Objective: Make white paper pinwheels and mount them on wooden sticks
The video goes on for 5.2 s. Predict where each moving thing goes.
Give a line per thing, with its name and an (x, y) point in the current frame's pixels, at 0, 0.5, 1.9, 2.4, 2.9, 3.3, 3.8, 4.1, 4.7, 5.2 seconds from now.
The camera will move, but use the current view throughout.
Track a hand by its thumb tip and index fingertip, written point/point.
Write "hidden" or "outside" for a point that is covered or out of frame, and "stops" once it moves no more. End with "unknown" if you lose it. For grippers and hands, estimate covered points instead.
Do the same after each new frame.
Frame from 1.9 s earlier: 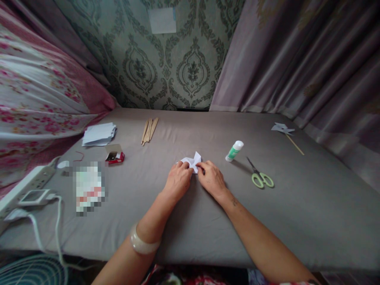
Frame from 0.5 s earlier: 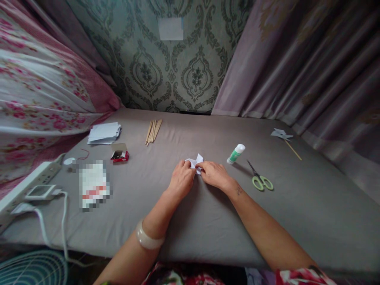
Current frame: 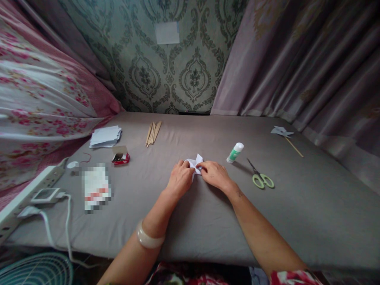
green and white glue stick: (235, 153) (235, 153) (205, 162) (197, 164) (194, 164) (195, 163) (201, 160) (218, 151) (232, 150) (233, 152)
left hand: (192, 173)/(194, 176) (191, 173)/(194, 174) (182, 165)/(189, 163) (181, 164)/(189, 163) (186, 171)/(193, 171) (186, 173)/(192, 173) (186, 172)/(192, 172) (186, 172)/(192, 171) stops
right hand: (203, 169)/(196, 167) (205, 171)/(199, 171) (212, 163)/(205, 160) (202, 161)/(199, 164) (198, 160)/(197, 164) (199, 160)/(199, 162) (202, 160)/(206, 160) (223, 149)/(218, 154) (228, 155)/(230, 151) (227, 161)/(232, 155)

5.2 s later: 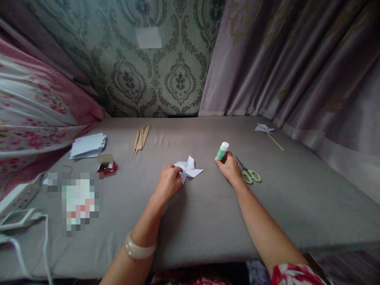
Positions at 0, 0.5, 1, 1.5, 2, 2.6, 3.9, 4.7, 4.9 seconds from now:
left hand: (177, 174)/(184, 172) (178, 175)/(184, 172) (181, 175)/(185, 173) (181, 173)/(186, 174) (182, 174)/(187, 174) (184, 175)/(188, 176) (173, 169)/(179, 167) stops
right hand: (217, 161)/(221, 155) (194, 175)/(193, 174) (191, 175)/(190, 176) (192, 173)/(192, 175) (191, 173)/(192, 176) (191, 174)/(192, 175) (192, 171)/(186, 173) (196, 170)/(186, 170) (196, 169)/(187, 168)

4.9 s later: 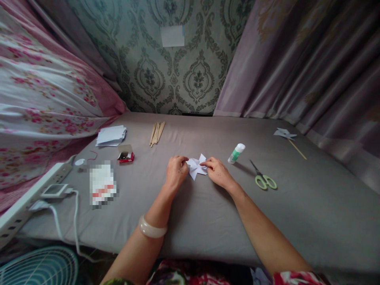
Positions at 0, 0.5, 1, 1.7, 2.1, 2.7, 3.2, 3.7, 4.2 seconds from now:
left hand: (184, 162)/(189, 161) (192, 160)/(192, 161) (124, 158)/(128, 158) (122, 158)/(126, 159) (123, 160)/(124, 163) (125, 161)/(123, 163) (123, 161)/(125, 162) (121, 157)/(126, 157) (127, 151)/(130, 151)
right hand: (208, 167)/(199, 165) (196, 176)/(197, 180) (181, 195)/(187, 203) (178, 199)/(190, 206) stops

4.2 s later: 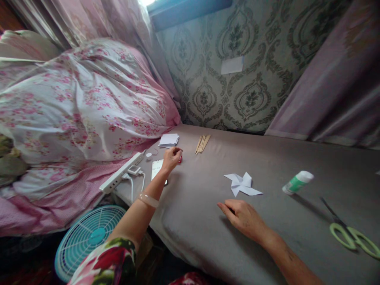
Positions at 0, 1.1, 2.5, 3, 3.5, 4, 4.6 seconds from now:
white paper pinwheel: (242, 184) (242, 184) (241, 183) (241, 185) (241, 175) (244, 176) (246, 178)
small metal thumbtack: (182, 150) (246, 180) (259, 179) (259, 179) (261, 176) (251, 180) (249, 179)
left hand: (181, 152)/(183, 152) (246, 182)/(243, 181) (242, 177)/(241, 176) (241, 183)/(242, 179) (243, 173)/(239, 172) (246, 177)/(240, 176) (249, 179)/(247, 177)
right hand: (219, 204)/(230, 218) (248, 183)/(245, 180) (260, 178)/(259, 179) (260, 179)/(258, 180) (261, 177)/(260, 178) (254, 179)/(251, 180) (252, 180)/(250, 181)

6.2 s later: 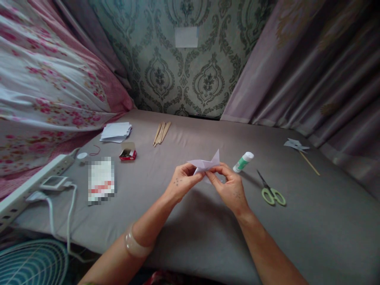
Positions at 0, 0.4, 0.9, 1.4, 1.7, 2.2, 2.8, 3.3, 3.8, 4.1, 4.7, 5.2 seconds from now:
white paper pinwheel: (205, 167) (205, 167) (207, 170) (206, 171) (205, 171) (204, 173) (203, 175) (203, 175) (205, 170) (205, 170) (207, 170) (207, 169)
right hand: (208, 172)/(208, 173) (208, 172)/(218, 162) (207, 172)/(206, 170) (206, 173)/(205, 170) (206, 173)/(205, 172) (204, 174)/(203, 172) (203, 175)/(201, 174) (203, 175)/(201, 175) (205, 170)/(203, 169) (206, 170)/(203, 168) (207, 170)/(205, 167) (211, 167)/(207, 166)

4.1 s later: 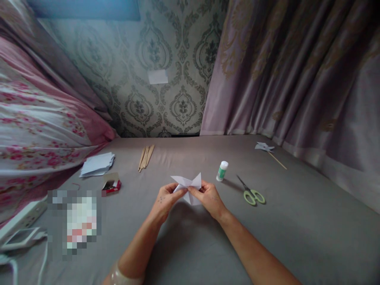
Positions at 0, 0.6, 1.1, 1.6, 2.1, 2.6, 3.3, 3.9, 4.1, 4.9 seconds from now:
white paper pinwheel: (188, 187) (190, 187) (190, 185) (189, 187) (185, 185) (188, 188) (195, 183) (193, 185) stops
left hand: (189, 189)/(189, 186) (189, 190)/(190, 187) (188, 189)/(190, 188) (187, 186)/(186, 188) (186, 187)/(185, 187) (189, 190)/(187, 191) (176, 176)/(177, 181) (149, 161)/(150, 161) (148, 161)/(150, 161) (149, 164)/(150, 163)
right hand: (188, 187)/(186, 185) (189, 186)/(188, 184) (191, 183)/(190, 182) (190, 186)/(190, 182) (197, 177)/(190, 182) (190, 187)/(188, 185) (194, 183)/(195, 180) (193, 184)/(192, 183) stops

